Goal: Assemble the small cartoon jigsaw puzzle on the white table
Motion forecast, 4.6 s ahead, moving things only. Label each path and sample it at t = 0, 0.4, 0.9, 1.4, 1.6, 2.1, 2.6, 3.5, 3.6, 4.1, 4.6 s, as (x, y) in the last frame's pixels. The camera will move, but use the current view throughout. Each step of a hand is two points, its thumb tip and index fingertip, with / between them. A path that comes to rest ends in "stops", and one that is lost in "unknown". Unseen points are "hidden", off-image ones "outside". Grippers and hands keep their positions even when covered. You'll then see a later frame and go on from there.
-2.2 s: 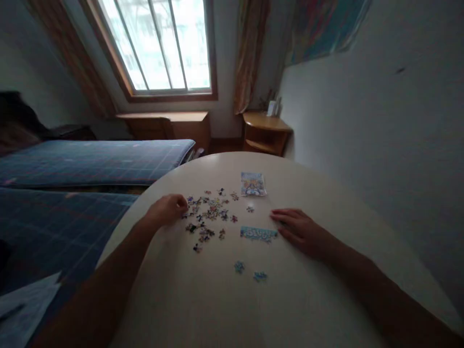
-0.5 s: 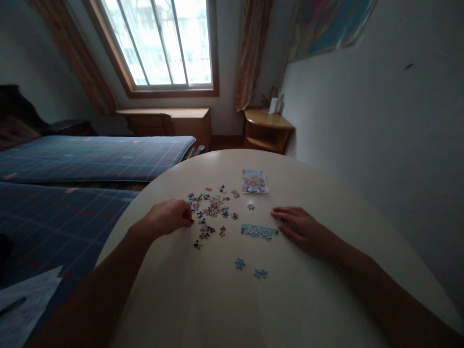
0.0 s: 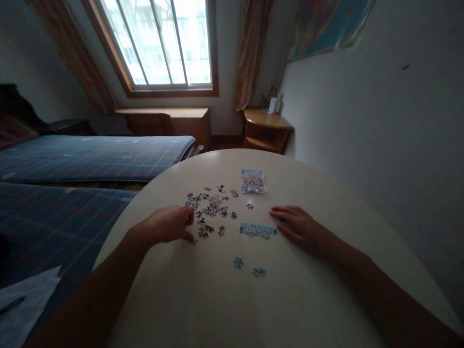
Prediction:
light blue puzzle piece: (239, 262) (239, 262) (238, 262) (248, 256) (248, 252) (248, 242) (248, 240) (247, 241) (247, 241) (255, 245) (258, 242)
light blue puzzle piece: (259, 272) (259, 272) (259, 272) (258, 263) (263, 258) (265, 251) (261, 249) (263, 250) (263, 251) (265, 249) (267, 251)
left hand: (192, 241)/(188, 227) (208, 229)/(206, 223) (235, 260)/(240, 257) (242, 250)/(245, 252) (243, 250)/(244, 250) (243, 240)/(245, 240) (242, 237)/(244, 238) (241, 238)/(243, 239) (241, 238)/(243, 240) (248, 242)/(250, 245) (252, 239)/(253, 240)
right hand: (279, 225)/(268, 215) (279, 225)/(268, 214) (274, 241)/(271, 237) (265, 266)/(263, 264) (269, 261)/(268, 259) (271, 253)/(270, 252) (267, 252)/(265, 249) (268, 252)/(269, 250) (268, 252)/(268, 250) (271, 252)/(272, 250) (274, 254)/(274, 252)

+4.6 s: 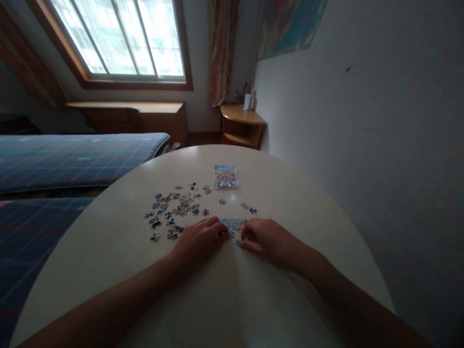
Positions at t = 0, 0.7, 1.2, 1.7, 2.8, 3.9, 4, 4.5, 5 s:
right hand: (244, 245)/(244, 242) (234, 237)/(234, 237) (233, 232)/(233, 231) (236, 234)/(232, 233) (247, 239)/(244, 236) (249, 240)/(245, 237) (248, 240)/(242, 236) (249, 242)/(245, 240) (247, 237)/(243, 234)

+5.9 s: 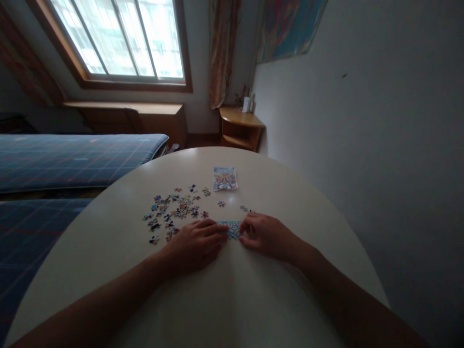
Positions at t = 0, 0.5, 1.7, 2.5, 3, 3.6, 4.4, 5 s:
light blue puzzle piece: (238, 237) (237, 237) (223, 234) (219, 240) (223, 235) (223, 234) hidden hidden
left hand: (219, 245)/(228, 240) (219, 245)/(230, 240) (216, 230)/(220, 234) (214, 238)/(216, 238) (219, 234)/(221, 235) (221, 234)/(223, 234) (216, 234)/(223, 231) (218, 240)/(226, 235)
right hand: (244, 239)/(242, 235) (244, 240)/(241, 235) (235, 241)/(233, 233) (234, 239)/(231, 235) (234, 239)/(230, 235) (233, 238)/(228, 233) (236, 232)/(231, 229) (247, 213)/(243, 207)

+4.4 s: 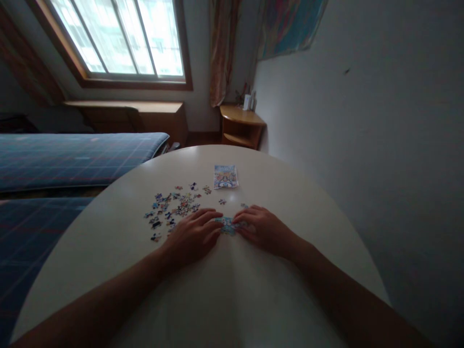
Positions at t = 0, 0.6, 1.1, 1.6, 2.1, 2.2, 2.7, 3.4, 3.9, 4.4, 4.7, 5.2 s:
pale multicolored puzzle piece: (244, 205) (244, 205) (243, 208) (243, 209) (243, 214) (243, 215) (242, 211) (239, 224) (237, 231) stops
left hand: (217, 231)/(224, 228) (219, 237)/(227, 232) (220, 238)/(229, 233) stops
right hand: (237, 229)/(232, 226) (248, 210)/(244, 204) (247, 210)/(244, 207) (246, 212)/(245, 208) (247, 215)/(245, 212) (247, 216)/(245, 213) (243, 212)/(238, 209) (238, 228)/(238, 224) (237, 237)/(237, 231) (237, 238)/(237, 232) (241, 237)/(238, 232) (248, 245)/(242, 242)

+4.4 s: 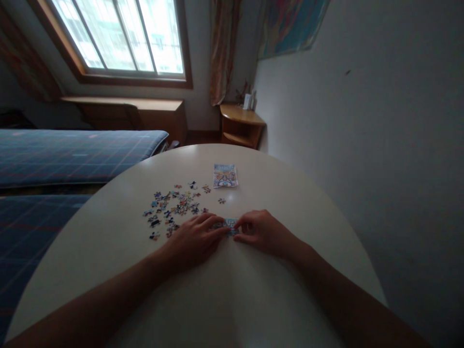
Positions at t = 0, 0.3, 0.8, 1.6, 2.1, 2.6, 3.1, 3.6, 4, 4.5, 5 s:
left hand: (218, 236)/(231, 231) (219, 238)/(232, 232) (219, 237)/(231, 233) (226, 246)/(236, 233) (230, 258)/(238, 232) (227, 255)/(237, 233) (225, 258)/(235, 243) (230, 284)/(244, 252) (230, 290)/(243, 247) (185, 204)/(188, 204) (183, 203)/(181, 204)
right hand: (236, 238)/(236, 232) (240, 237)/(237, 232) (247, 245)/(240, 241) (244, 243)/(236, 237) (245, 243)/(238, 236) (260, 220)/(253, 213) (255, 217)/(248, 212) (253, 214)/(248, 212) stops

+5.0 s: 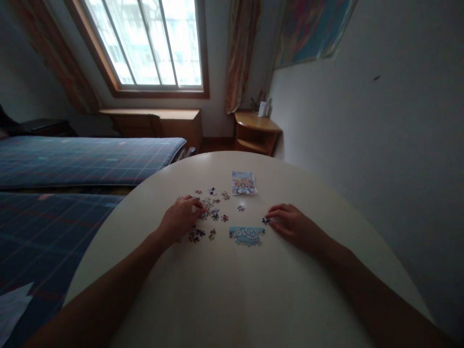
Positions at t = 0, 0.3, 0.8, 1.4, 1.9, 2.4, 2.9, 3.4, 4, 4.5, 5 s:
reddish puzzle piece: hidden hidden (210, 209) (214, 226) stops
left hand: (204, 208)/(202, 210) (206, 208)/(207, 210) (210, 208)/(209, 211) (210, 228)/(209, 233) (184, 203)/(184, 206) (183, 201)/(184, 203) (179, 198)/(178, 199) (176, 197)/(177, 197) (177, 201)/(179, 199) (181, 201)/(183, 201) (193, 200)/(196, 189)

